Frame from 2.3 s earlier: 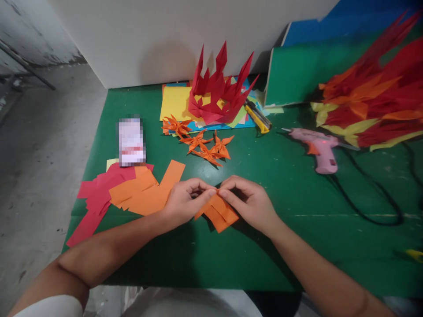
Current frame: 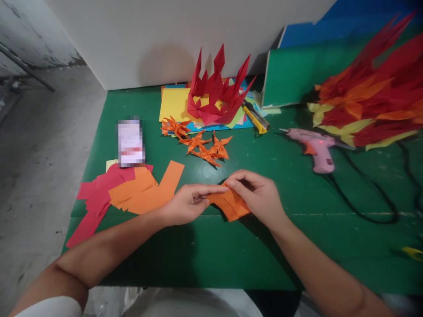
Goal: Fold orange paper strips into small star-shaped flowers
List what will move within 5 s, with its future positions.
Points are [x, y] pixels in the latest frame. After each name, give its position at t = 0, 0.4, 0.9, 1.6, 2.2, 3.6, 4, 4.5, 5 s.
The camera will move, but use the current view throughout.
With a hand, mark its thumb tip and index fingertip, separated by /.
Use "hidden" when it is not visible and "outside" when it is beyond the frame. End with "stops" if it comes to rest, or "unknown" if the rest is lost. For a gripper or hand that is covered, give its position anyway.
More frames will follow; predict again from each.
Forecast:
folded orange paper strip: [229, 203] [228, 205] [221, 191] [216, 192] [216, 191] [217, 193] [215, 193] [216, 195] [210, 187]
left hand: [215, 202]/[229, 191] [216, 201]/[226, 195] [214, 188]/[213, 184] [209, 186]/[214, 183] [213, 189]/[217, 187] [210, 191]/[209, 194] [210, 191]/[202, 190] [211, 193]/[199, 189] [205, 185]/[195, 179]
right hand: [227, 179]/[227, 186] [226, 180]/[223, 186] [217, 204]/[222, 168] [222, 189]/[220, 187] [220, 187]/[223, 186] [221, 189]/[224, 190] [220, 189]/[222, 189] [221, 190]/[232, 182] [219, 190]/[228, 179]

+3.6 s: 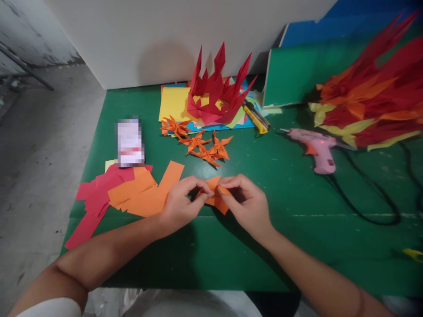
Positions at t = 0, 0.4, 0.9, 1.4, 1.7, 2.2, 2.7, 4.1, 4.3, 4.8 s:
folded orange paper strip: [217, 194] [215, 194] [216, 196] [210, 188] [208, 183] [208, 182] [209, 181] [206, 183] [206, 184] [209, 186]
left hand: [210, 192]/[208, 195] [209, 192]/[201, 191] [210, 194]/[199, 189] [204, 185]/[195, 179] [198, 182]/[204, 184] [201, 178]/[210, 175] [203, 184]/[210, 174] [208, 185]/[213, 176] [207, 186]/[214, 178] [207, 188]/[217, 178]
right hand: [221, 190]/[224, 191] [220, 190]/[222, 190] [221, 191]/[232, 183] [219, 191]/[229, 180] [219, 192]/[212, 184] [223, 187]/[219, 185] [223, 186]/[221, 186] [218, 197]/[210, 203] [220, 200]/[210, 206] [216, 202]/[215, 210]

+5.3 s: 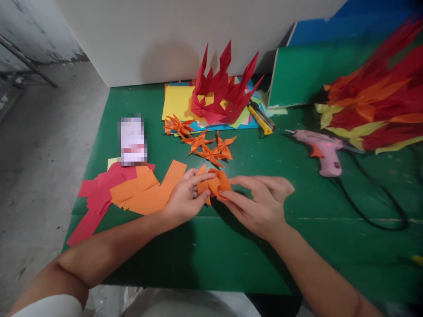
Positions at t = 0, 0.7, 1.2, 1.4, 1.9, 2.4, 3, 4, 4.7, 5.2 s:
left hand: [211, 190]/[216, 175] [209, 195]/[215, 177] [209, 189]/[216, 177] [210, 190]/[216, 177] [209, 188]/[217, 179] [211, 189]/[217, 181] [211, 190]/[217, 181] [217, 192]/[213, 181] [213, 183]/[205, 185] [207, 179]/[206, 179]
right hand: [222, 193]/[224, 195] [221, 193]/[220, 200] [218, 194]/[218, 198] [219, 193]/[218, 199] [219, 195]/[214, 201] [216, 198]/[213, 201] [219, 196]/[217, 203] [217, 193]/[219, 201] [228, 185]/[232, 192] [235, 180]/[229, 182]

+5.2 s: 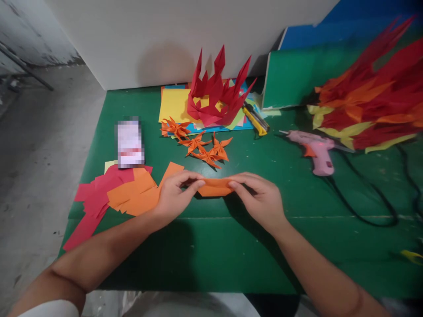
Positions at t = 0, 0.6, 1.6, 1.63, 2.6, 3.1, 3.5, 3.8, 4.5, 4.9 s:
left hand: [203, 180]/[203, 181] [201, 188]/[207, 197] [194, 205]/[205, 200] [195, 205]/[205, 200] [209, 205]/[200, 201] [205, 190]/[201, 196] [201, 190]/[197, 197] [200, 190]/[197, 196] [200, 188]/[193, 194] [202, 188]/[204, 192]
right hand: [230, 181]/[226, 183] [230, 187]/[217, 193] [243, 182]/[232, 183] [244, 182]/[230, 182] [217, 200]/[213, 200] [218, 189]/[217, 195] [219, 189]/[219, 194] stops

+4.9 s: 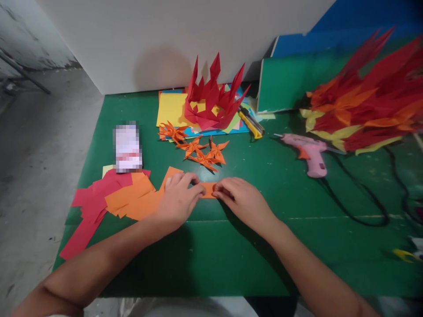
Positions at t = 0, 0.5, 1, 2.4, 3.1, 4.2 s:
left hand: [200, 191]/[202, 195] [200, 208]/[212, 197] [197, 201]/[204, 201] [194, 205]/[204, 197] [193, 203]/[204, 197] [195, 202]/[203, 197]
right hand: [215, 191]/[218, 195] [219, 190]/[217, 191] [219, 190]/[211, 183] [216, 195]/[207, 191] stops

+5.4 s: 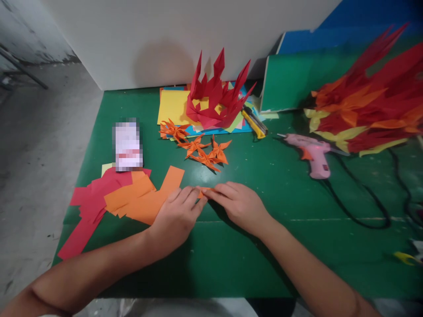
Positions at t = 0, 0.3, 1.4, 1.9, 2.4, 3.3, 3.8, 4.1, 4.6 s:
folded orange paper strip: [205, 193] [207, 193] [212, 195] [206, 191] [208, 173] [204, 175] [206, 177] [206, 175] [204, 172]
left hand: [195, 205]/[204, 196] [195, 206]/[205, 197] [207, 206]/[202, 201] [205, 192]/[204, 193] [203, 170]/[201, 177] [204, 170]/[200, 176] [207, 175]/[202, 181] [208, 174]/[204, 177] [205, 169]/[200, 173]
right hand: [217, 195]/[205, 190] [226, 194]/[214, 191] [223, 202]/[226, 196] [212, 191]/[207, 192] [209, 176]/[207, 164] [208, 177]/[206, 173] [210, 178]/[210, 176] [210, 175]/[213, 168] [211, 175]/[212, 174]

